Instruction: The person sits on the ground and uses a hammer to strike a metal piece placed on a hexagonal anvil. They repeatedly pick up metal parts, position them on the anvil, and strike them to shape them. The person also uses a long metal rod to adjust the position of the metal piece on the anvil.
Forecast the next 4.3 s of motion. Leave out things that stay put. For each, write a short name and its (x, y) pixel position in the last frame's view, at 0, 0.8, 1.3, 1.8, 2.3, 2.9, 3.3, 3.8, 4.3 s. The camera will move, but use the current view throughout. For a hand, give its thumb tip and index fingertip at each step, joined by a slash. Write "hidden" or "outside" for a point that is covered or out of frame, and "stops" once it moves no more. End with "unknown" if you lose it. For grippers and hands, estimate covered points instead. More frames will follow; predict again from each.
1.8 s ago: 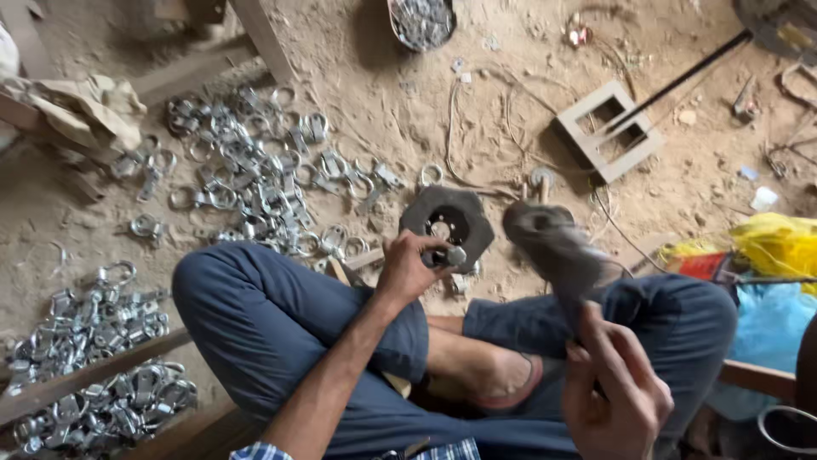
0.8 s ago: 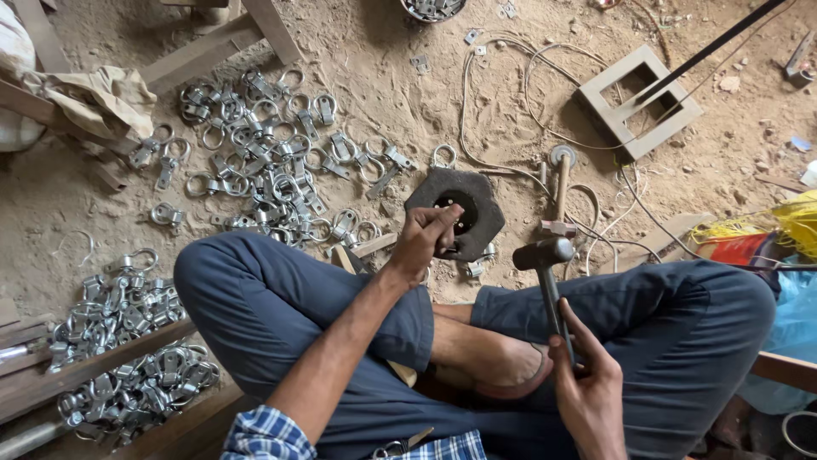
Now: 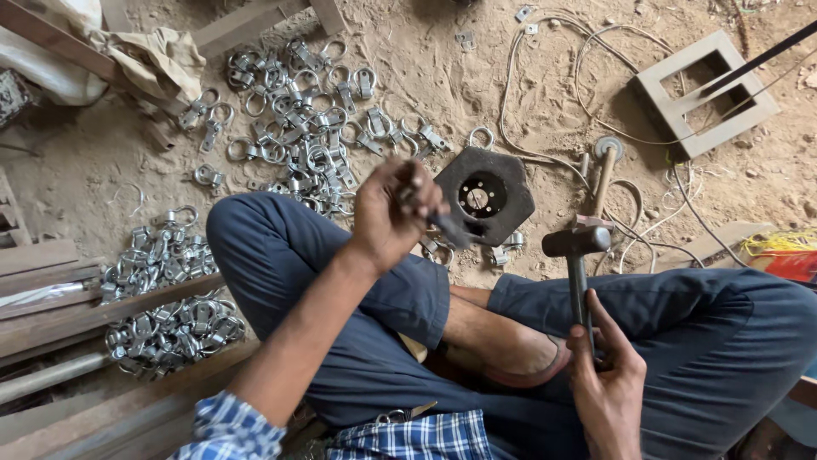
ball-peen hammer: (578, 281) (515, 211) (490, 191) (488, 187) (486, 193) (482, 194) (485, 197) (489, 211) (505, 232)
short steel punch rod: (433, 216) (455, 181) (464, 193) (457, 209) (419, 310) (387, 369) (369, 402) stops
small bent metal bracket: (467, 234) (486, 192) (485, 200) (482, 211) hidden hidden hidden (481, 215) (476, 219)
left hand: (396, 153)/(409, 187) (408, 127)/(426, 169) (416, 137)/(434, 182) (449, 165)/(451, 207) (422, 321)/(442, 307) (404, 426)/(407, 403) (452, 246)/(450, 227) (470, 240)/(469, 209) (468, 240)/(470, 212)
right hand: (571, 329)/(591, 295) (526, 237)/(533, 221) (501, 208)/(489, 189) (496, 202)/(488, 214) (493, 212)/(495, 192) (486, 218)/(485, 207) (484, 218)/(482, 205) (499, 239)/(501, 201) (516, 267)/(520, 226)

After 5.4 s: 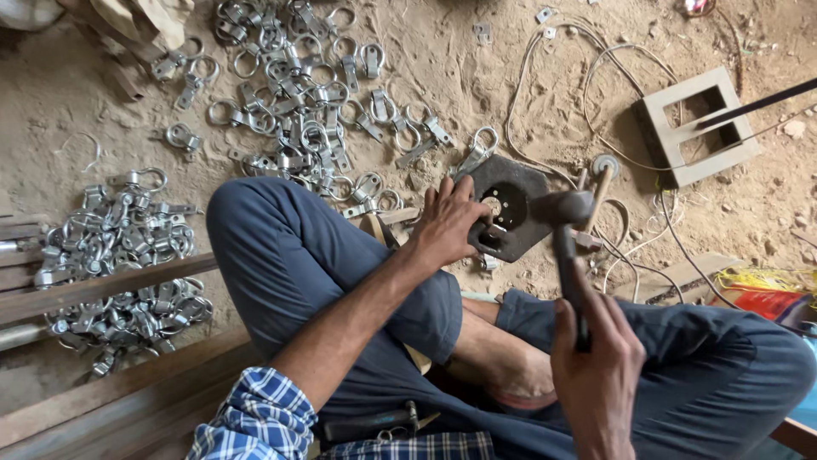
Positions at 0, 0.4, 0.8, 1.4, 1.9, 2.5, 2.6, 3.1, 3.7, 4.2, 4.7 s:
ball-peen hammer: (567, 253) (539, 271) (532, 272) (578, 259) (567, 269) (564, 283) (565, 283) (561, 285) (568, 283) (582, 283) (587, 280)
small bent metal bracket: (494, 230) (494, 238) (489, 237) (490, 233) (479, 233) (477, 190) (475, 187) (479, 209) (483, 235) (483, 189) (469, 173)
left hand: (474, 254)/(483, 220) (474, 260)/(487, 221) (477, 262)/(484, 225) (473, 264)/(487, 215) (483, 247)/(488, 216) (482, 196)/(481, 184) (481, 197)/(477, 185) outside (490, 246)/(490, 234) (483, 198)/(494, 172) (475, 182)/(468, 165)
right hand: (569, 308)/(583, 266) (546, 314)/(555, 272) (538, 314)/(546, 275) (566, 311)/(587, 271) (563, 316)/(581, 278) (563, 323)/(577, 288) (565, 327)/(580, 293) (558, 324)/(573, 295) (563, 321)/(577, 292) (576, 316)/(590, 289) (580, 315)/(596, 286)

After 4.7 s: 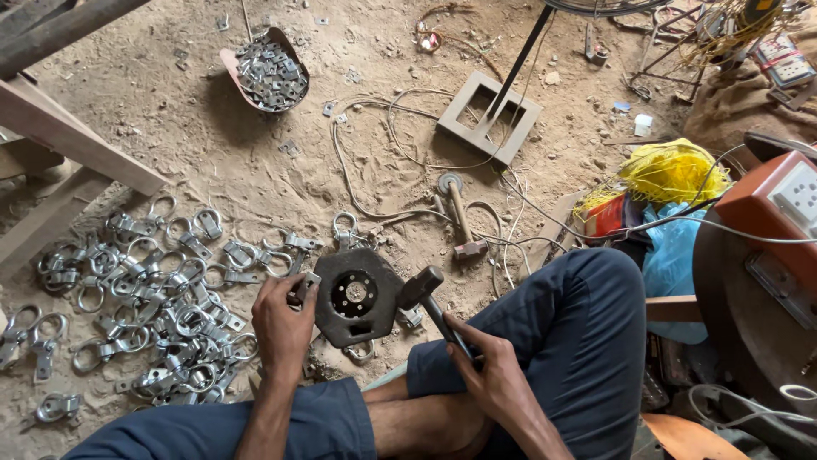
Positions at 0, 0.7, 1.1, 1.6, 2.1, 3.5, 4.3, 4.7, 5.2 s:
ball-peen hammer: (438, 316) (398, 322) (354, 294) (352, 292) (345, 292) (388, 322) (390, 314) (383, 316) (374, 307)
small bent metal bracket: (305, 285) (308, 289) (321, 281) (325, 281) (326, 278) (281, 291) (296, 276) (295, 285) (307, 284)
left hand: (314, 289)/(300, 279) (307, 292)/(294, 280) (316, 288)/(296, 293) (319, 288)/(296, 295) (328, 294)/(299, 281) (294, 287)/(279, 280) (305, 292)/(319, 270) (312, 289)/(305, 263) (326, 291)/(291, 280)
right hand: (449, 348)/(449, 314) (419, 357)/(411, 319) (378, 326)/(363, 297) (376, 324)/(360, 295) (372, 321)/(358, 295) (417, 347)/(404, 323) (415, 336)/(402, 309) (411, 340)/(395, 308) (400, 335)/(384, 303)

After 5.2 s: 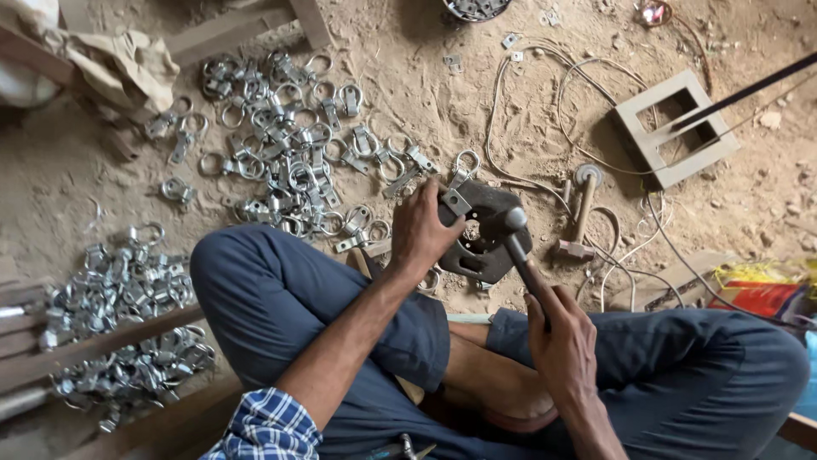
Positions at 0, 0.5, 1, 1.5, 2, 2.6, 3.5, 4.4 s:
ball-peen hammer: (521, 259) (504, 230) (501, 229) (497, 242) (529, 275) (530, 269) (509, 256) (602, 205)
small bent metal bracket: (453, 203) (463, 210) (463, 210) (462, 219) (436, 184) hidden hidden hidden
left hand: (466, 219)/(441, 191) (477, 226)/(450, 196) (476, 226)/(450, 190) (474, 226)/(449, 201) (457, 194)/(436, 180) (545, 74)/(519, 42) (434, 213)/(440, 222) (453, 231)/(421, 191)
right hand: (531, 298)/(533, 262) (514, 270)/(513, 235) (516, 269)/(512, 234) (511, 274)/(505, 241) (527, 312)/(531, 281) (517, 321)/(523, 274) (511, 287)/(529, 252) (535, 224)/(528, 194)

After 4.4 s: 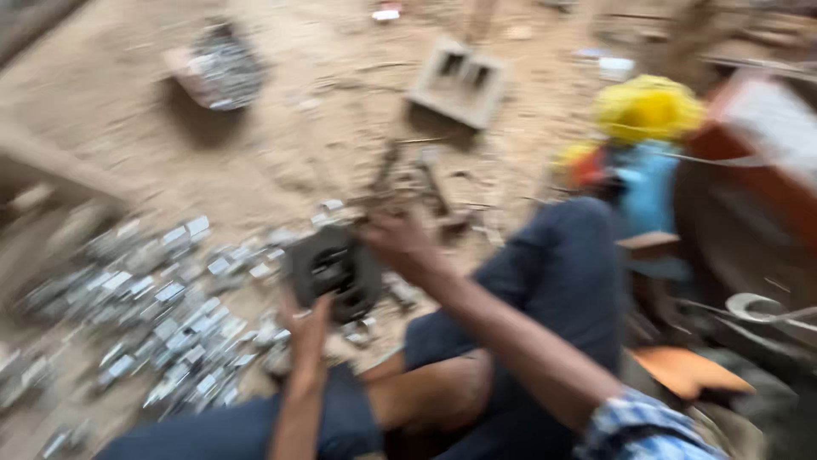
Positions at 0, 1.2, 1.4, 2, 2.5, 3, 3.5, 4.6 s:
small flat metal blade: hidden (806, 201) (725, 195) (419, 264) (388, 299) (387, 297) (387, 299) (399, 286)
left hand: (328, 291)/(282, 278) (296, 295)/(282, 270) (309, 295)/(287, 266) (395, 309)/(332, 233) (409, 342)/(347, 235) (407, 343)/(350, 233) (406, 339)/(349, 235) (426, 338)/(343, 236)
right hand: (376, 242)/(352, 225) outside (744, 201)/(744, 201) (423, 269)/(423, 263) (396, 304)/(387, 289) (396, 307)/(386, 289) (397, 310)/(385, 292) (407, 289)/(397, 275)

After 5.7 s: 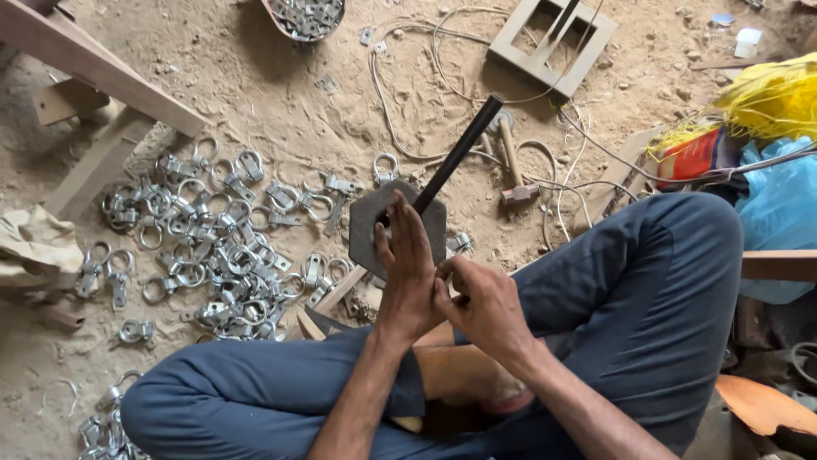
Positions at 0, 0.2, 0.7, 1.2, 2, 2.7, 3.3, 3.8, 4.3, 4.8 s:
small flat metal blade: (446, 277) (444, 276) (444, 274) (451, 269) (444, 273) (458, 285) (460, 271) (455, 250) stops
left hand: (456, 270)/(406, 207) (458, 271)/(403, 206) (460, 265)/(404, 205) (475, 275)/(402, 205) (483, 296)/(408, 208) (487, 301)/(418, 211) (486, 293)/(416, 205) (452, 266)/(450, 237) (449, 264)/(451, 245) (451, 261)/(447, 250)
right hand: (435, 282)/(441, 271) (436, 285)/(441, 275) (438, 285)/(444, 274) (455, 276)/(459, 274) (439, 283)/(436, 272) (449, 291)/(449, 286) (453, 273)/(454, 270) (460, 264)/(463, 235) stops

